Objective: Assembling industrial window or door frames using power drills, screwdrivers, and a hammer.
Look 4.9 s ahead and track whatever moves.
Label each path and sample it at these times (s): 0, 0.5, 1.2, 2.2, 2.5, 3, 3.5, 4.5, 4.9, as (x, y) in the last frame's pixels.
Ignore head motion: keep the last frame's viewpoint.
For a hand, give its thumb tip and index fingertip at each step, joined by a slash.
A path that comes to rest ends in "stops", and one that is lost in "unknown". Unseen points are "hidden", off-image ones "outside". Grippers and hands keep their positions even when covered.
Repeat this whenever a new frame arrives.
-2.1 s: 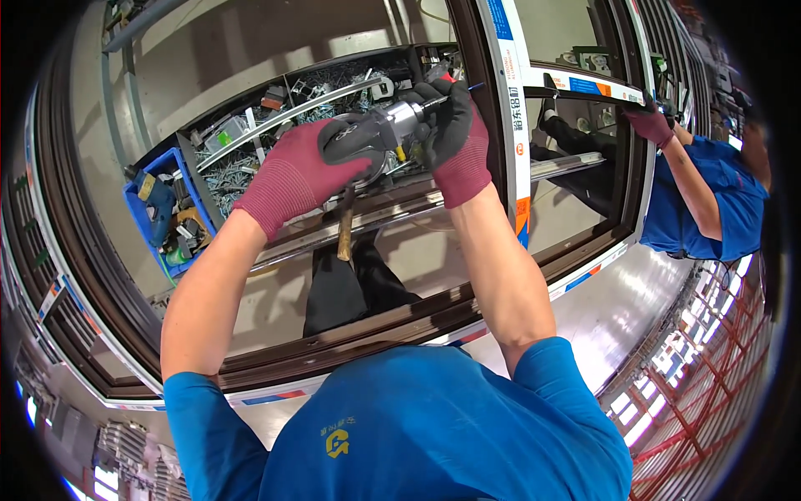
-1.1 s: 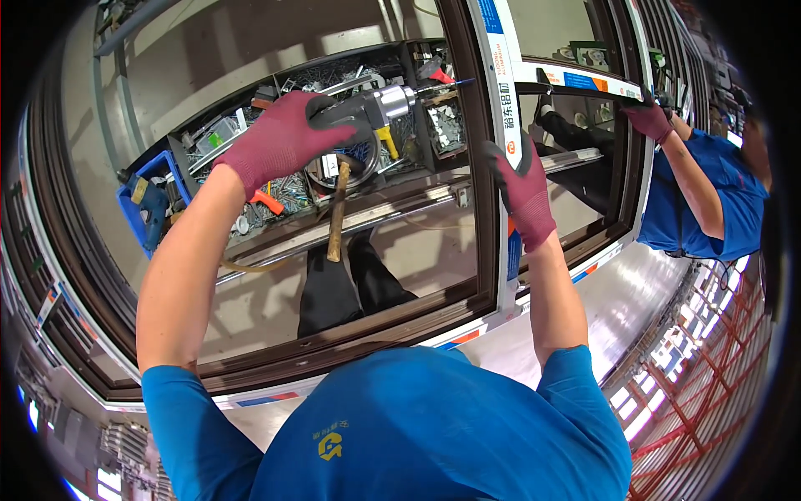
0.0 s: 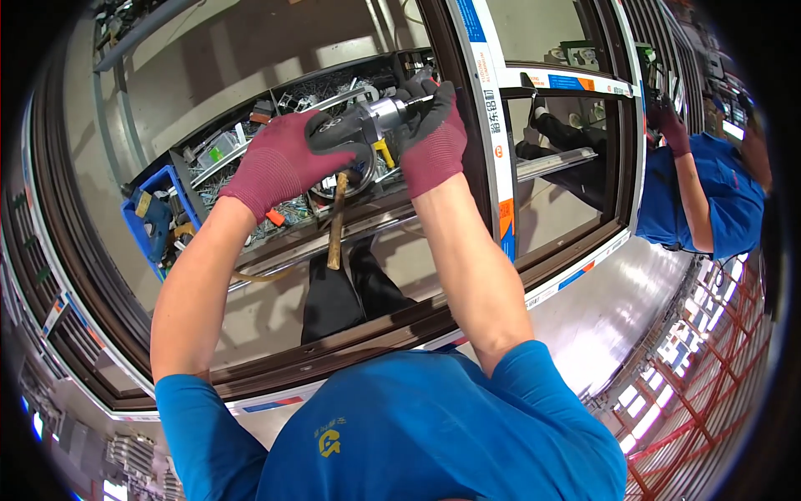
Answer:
black and silver pneumatic screwdriver: (360, 125) (356, 122) (365, 113) (382, 107) (381, 105) (277, 163) (264, 222) stops
long white profile strip: hidden hidden hidden hidden hidden hidden hidden outside (236, 76)
left hand: (353, 160)/(325, 119) (347, 160)/(318, 112) (348, 144)/(322, 109) (367, 132)/(338, 104) (371, 127)/(350, 114) (281, 197)/(271, 191) (293, 278)/(273, 260) (279, 377)/(266, 370) (276, 377)/(264, 370)
right hand: (455, 86)/(425, 82) (441, 83)/(426, 81) (482, 199)/(509, 167) (478, 203)/(495, 177) (482, 201)/(497, 174) (492, 192)/(500, 174) (507, 89)/(589, 9) (444, 63)/(446, 89) (279, 197)/(302, 193)

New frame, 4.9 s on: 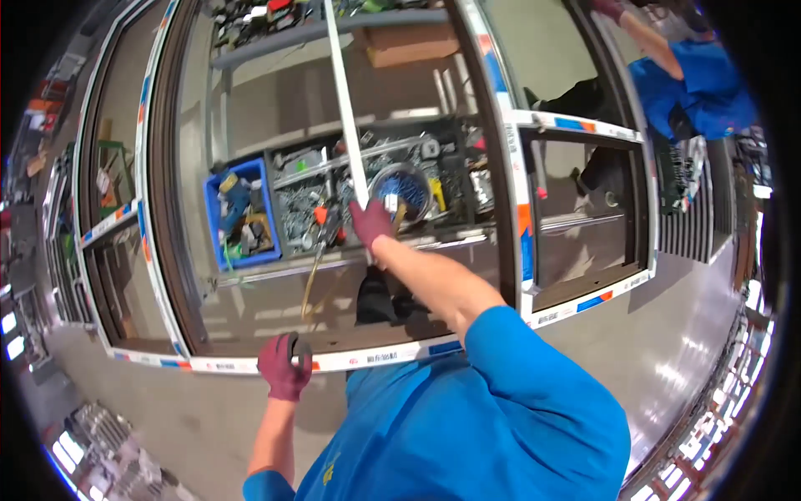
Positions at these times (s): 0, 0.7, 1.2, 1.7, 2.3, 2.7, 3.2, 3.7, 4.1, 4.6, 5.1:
wooden-handled hammer: (399, 217) (399, 217) (399, 217) (402, 226) (496, 173) (543, 159) (566, 154) (553, 166) (435, 192) (422, 221) (415, 219)
long white profile strip: (344, 100) (338, 146) stops
left hand: (303, 348)/(296, 335) (301, 346)/(294, 338) (301, 350)/(294, 340) (304, 351)/(296, 339) (303, 347)/(293, 339) (304, 345)/(298, 339) (302, 347)/(296, 338) (303, 346)/(298, 338) (296, 348)/(292, 339) (440, 236)/(458, 184) (509, 153)/(526, 118)
right hand: (354, 201)/(371, 207) (510, 150)/(526, 117) (491, 161)/(504, 129) (394, 230)/(406, 235) (502, 234)/(512, 206) (548, 208)/(552, 194) (556, 211)/(564, 192) (553, 216)/(558, 196) (447, 251)/(458, 222) (411, 243)/(418, 227) (419, 214)/(431, 211)

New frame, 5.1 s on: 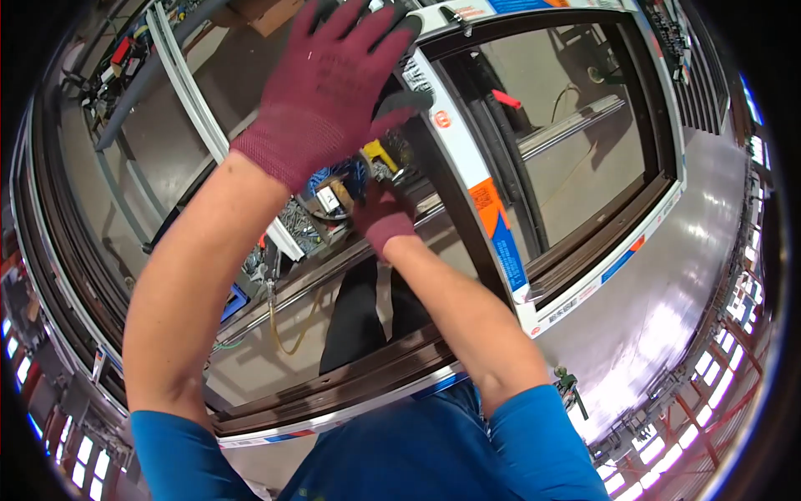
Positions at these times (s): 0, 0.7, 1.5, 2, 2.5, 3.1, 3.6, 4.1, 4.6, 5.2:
steel-handled mallet with black grip: hidden hidden hidden hidden hidden hidden hidden (379, 168) (384, 131) (560, 107)
left hand: (417, 96)/(418, 21) (223, 210)/(209, 199) (281, 256)/(279, 261) (278, 279)/(276, 275) (299, 315)/(288, 297) (410, 269)/(391, 245) (394, 179)/(392, 184) (385, 169)/(381, 157) (358, 108)/(360, 102) (385, 21)/(358, 21)
right hand: (357, 202)/(371, 188) (354, 170)/(360, 157) (339, 217)/(338, 208) (385, 222)/(390, 197) (522, 207)/(525, 166) (491, 267)/(500, 198) (480, 278)/(488, 219) (483, 274)/(494, 214) (427, 216)/(417, 153) (540, 156)/(528, 128)

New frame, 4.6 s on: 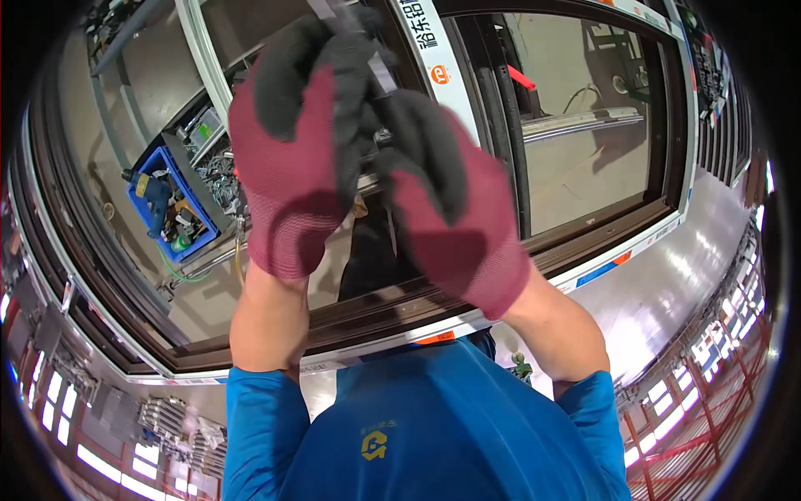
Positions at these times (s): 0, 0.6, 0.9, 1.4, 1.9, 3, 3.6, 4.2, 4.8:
steel-handled mallet with black grip: (373, 69) (580, 92) (557, 58) (548, 73) (509, 45) (600, 63) (578, 63) (572, 102) (364, 133)
left hand: (346, 38)/(353, 35) outside outside outside outside outside outside outside (245, 356)/(232, 345)
right hand: (403, 171)/(407, 101) (546, 136)/(539, 103) (562, 145)/(545, 117) (541, 175)/(533, 139) (536, 124)/(521, 115) (563, 112)/(552, 115) (546, 116)/(534, 117) (539, 191)/(536, 171) (364, 167)/(365, 166)

